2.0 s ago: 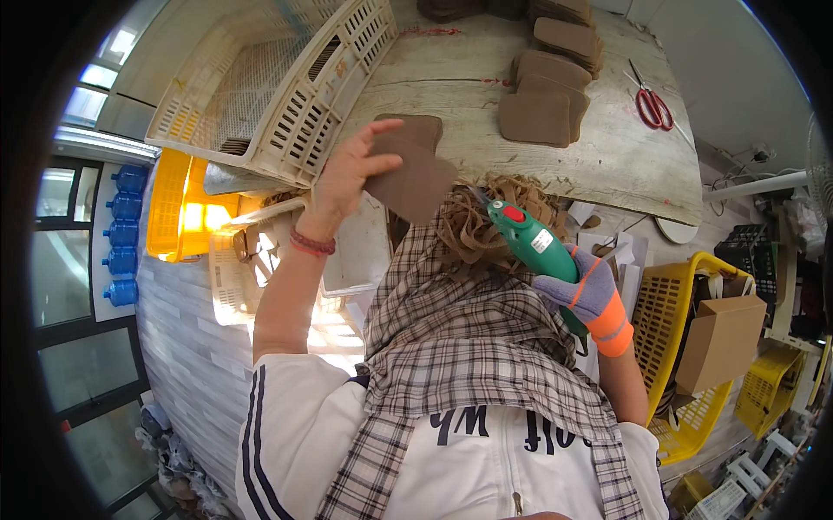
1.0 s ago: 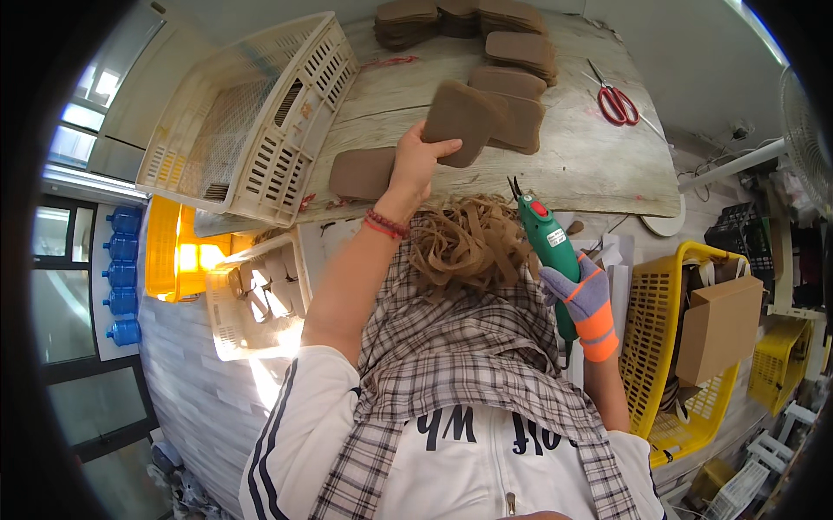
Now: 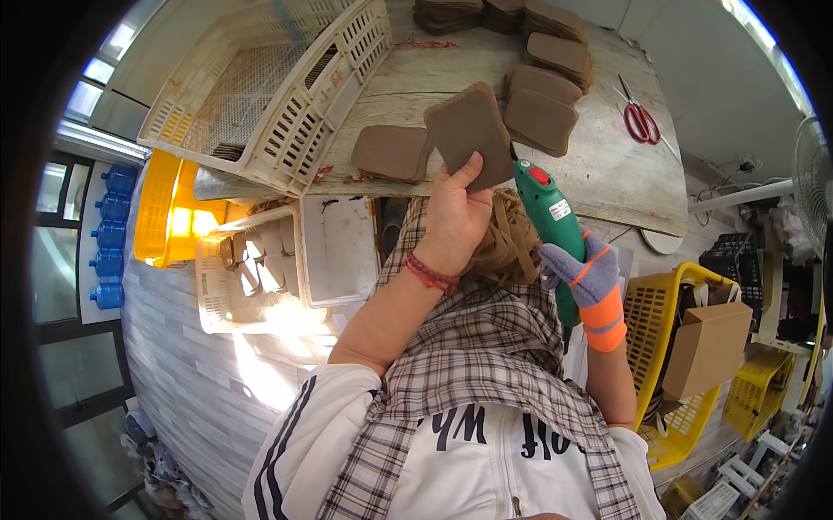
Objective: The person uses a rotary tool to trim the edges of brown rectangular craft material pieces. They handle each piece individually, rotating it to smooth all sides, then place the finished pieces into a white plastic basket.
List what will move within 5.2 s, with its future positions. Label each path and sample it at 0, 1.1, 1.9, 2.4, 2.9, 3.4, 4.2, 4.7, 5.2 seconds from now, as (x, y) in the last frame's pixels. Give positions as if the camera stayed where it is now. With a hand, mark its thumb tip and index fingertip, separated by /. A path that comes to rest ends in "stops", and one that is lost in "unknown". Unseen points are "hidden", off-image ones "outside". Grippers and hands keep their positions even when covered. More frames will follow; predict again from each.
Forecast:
green electric cutter: (552, 214) (559, 249) (541, 253) (530, 256) (537, 250) (564, 254) (562, 233) (553, 217) (569, 207)
brown rectangular fabric piece: (469, 135) (478, 204) (445, 209) (463, 239) (434, 212) (393, 146) stops
brown rectangular fabric piece: (539, 121) (539, 121) (539, 121) (539, 121) (539, 121) (539, 121) (462, 109) (468, 118) (499, 153)
left hand: (476, 154)/(465, 137) (464, 219)/(473, 193) (436, 195)/(432, 181) (460, 223)/(461, 209) (421, 186)/(429, 164) (496, 111)/(509, 81) (458, 121)/(450, 109) (471, 136)/(462, 119) (503, 171)/(496, 152)
right hand: (543, 248)/(551, 235) (556, 286)/(566, 265) (545, 290)/(554, 274) (535, 298)/(550, 276) (535, 286)/(545, 265) (556, 285)/(563, 275) (552, 262)/(561, 253) (546, 248)/(554, 240) (560, 239)/(567, 231)

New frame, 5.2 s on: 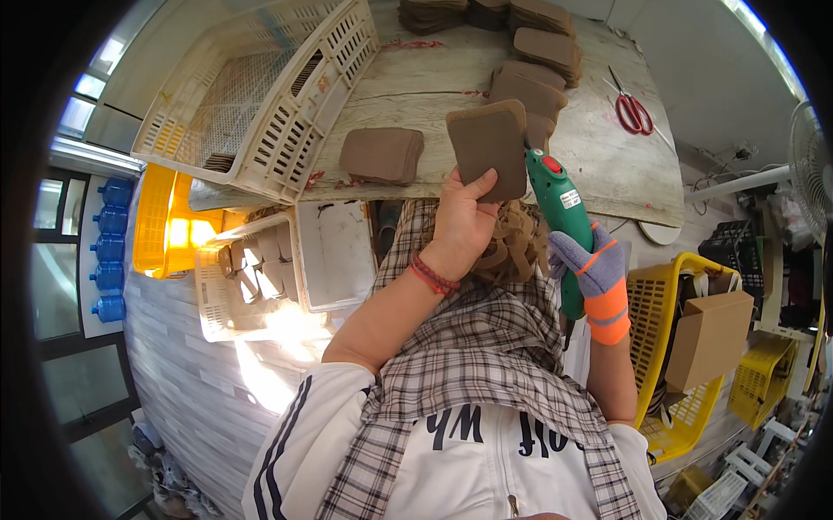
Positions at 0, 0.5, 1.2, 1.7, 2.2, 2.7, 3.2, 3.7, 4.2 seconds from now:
green electric cutter: (561, 203) (576, 230) (546, 239) (528, 253) (522, 253) (541, 252) (570, 255) (568, 257) (568, 248)
brown rectangular fabric piece: (488, 151) (482, 171) (464, 223) (433, 212) (455, 246) (430, 212) (376, 150) stops
brown rectangular fabric piece: (536, 133) (536, 133) (536, 133) (536, 133) (536, 133) (536, 133) (536, 133) (523, 143) (507, 137)
left hand: (492, 169)/(486, 150) (469, 191)/(473, 163) (449, 227)/(459, 204) (428, 196)/(424, 182) (454, 232)/(456, 212) (422, 196)/(422, 168) (376, 125)/(374, 97) (491, 150)/(494, 118) (482, 142)/(482, 124)
right hand: (553, 235)/(560, 227) (572, 264)/(577, 248) (545, 277)/(553, 260) (533, 292)/(545, 272) (525, 296)/(540, 271) (542, 291)/(553, 268) (563, 287)/(573, 272) (562, 285)/(569, 274) (561, 275)/(568, 266)

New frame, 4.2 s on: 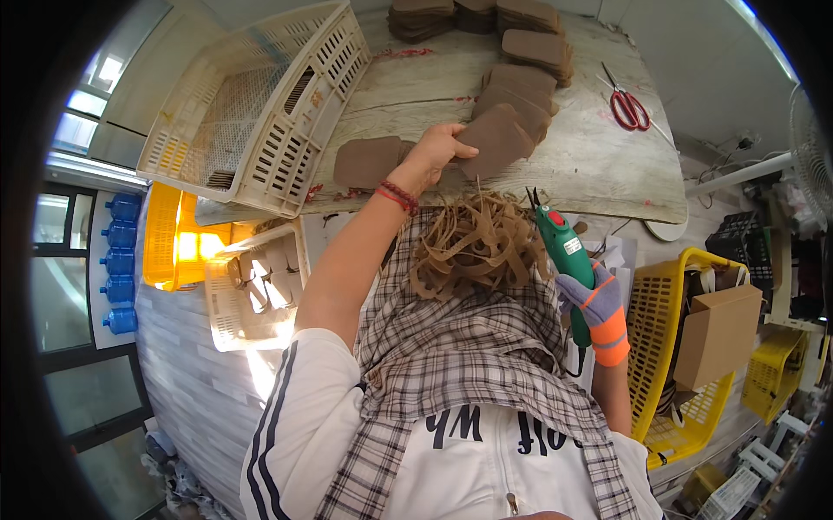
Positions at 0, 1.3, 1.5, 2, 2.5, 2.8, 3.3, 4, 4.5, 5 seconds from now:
green electric cutter: (565, 250) (547, 202) (553, 200) (562, 238) (540, 242) (538, 252) (523, 262) (508, 263) (532, 263) (552, 256)
brown rectangular fabric piece: (492, 143) (467, 155) (474, 167) (460, 187) (464, 231) (440, 230) (426, 229) (438, 262) (392, 197) (370, 160)
left hand: (475, 148)/(474, 129) (480, 174)/(474, 156) (483, 187)/(480, 169) (450, 205)/(455, 177) (448, 240)/(459, 219) (429, 222)/(432, 201) (421, 210)/(423, 195) (442, 246)/(446, 232) (378, 175)/(383, 154) (477, 110)/(502, 85)
right hand: (558, 277)/(566, 268) (535, 239)/(548, 228) (540, 236)/(552, 225) (559, 276)/(567, 257) (539, 281)/(549, 261) (539, 288)/(548, 271) (528, 302)/(541, 281) (513, 304)/(525, 279) (531, 297)/(540, 274) (548, 288)/(556, 277)

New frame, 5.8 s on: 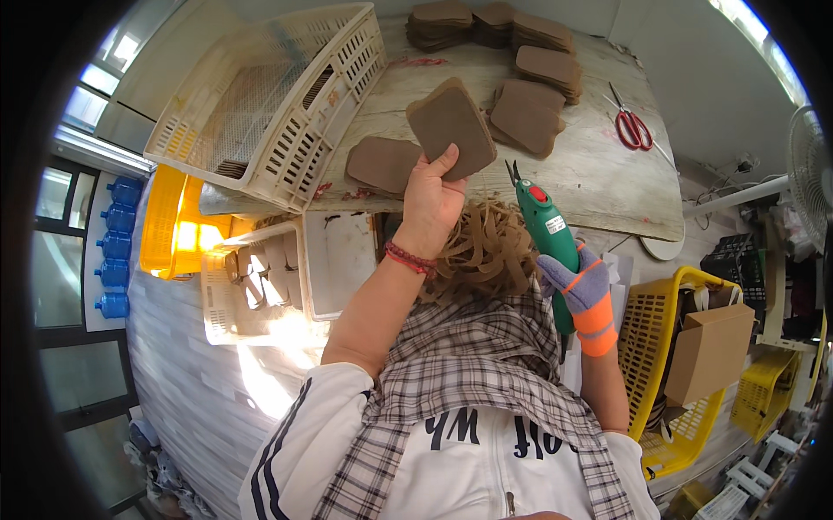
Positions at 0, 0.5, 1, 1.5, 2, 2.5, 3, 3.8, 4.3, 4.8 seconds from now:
green electric cutter: (548, 227) (543, 224) (558, 216) (560, 252) (541, 249) (526, 262) (519, 268) (532, 269) (558, 264) (561, 266)
brown rectangular fabric piece: (452, 129) (458, 139) (485, 175) (470, 195) (461, 233) (429, 220) (444, 243) (378, 173) (374, 158) (374, 158)
brown rectangular fabric piece: (527, 114) (527, 114) (527, 114) (527, 114) (527, 114) (527, 114) (527, 114) (527, 114) (527, 114) (515, 133)
left hand: (452, 144)/(445, 129) (462, 157)/(455, 140) (487, 198)/(486, 175) (450, 213)/(461, 187) (445, 239)/(462, 217) (418, 199)/(417, 187) (442, 222)/(442, 211) (362, 152)/(364, 138) (475, 111)/(496, 87) (487, 137)/(490, 114)
right hand: (539, 259)/(549, 250) (536, 256)/(545, 247) (549, 249)/(557, 239) (555, 289)/(565, 270) (539, 288)/(548, 270) (529, 300)/(539, 280) (519, 308)/(536, 279) (531, 302)/(541, 284) (551, 293)/(560, 283) (554, 292)/(561, 286)

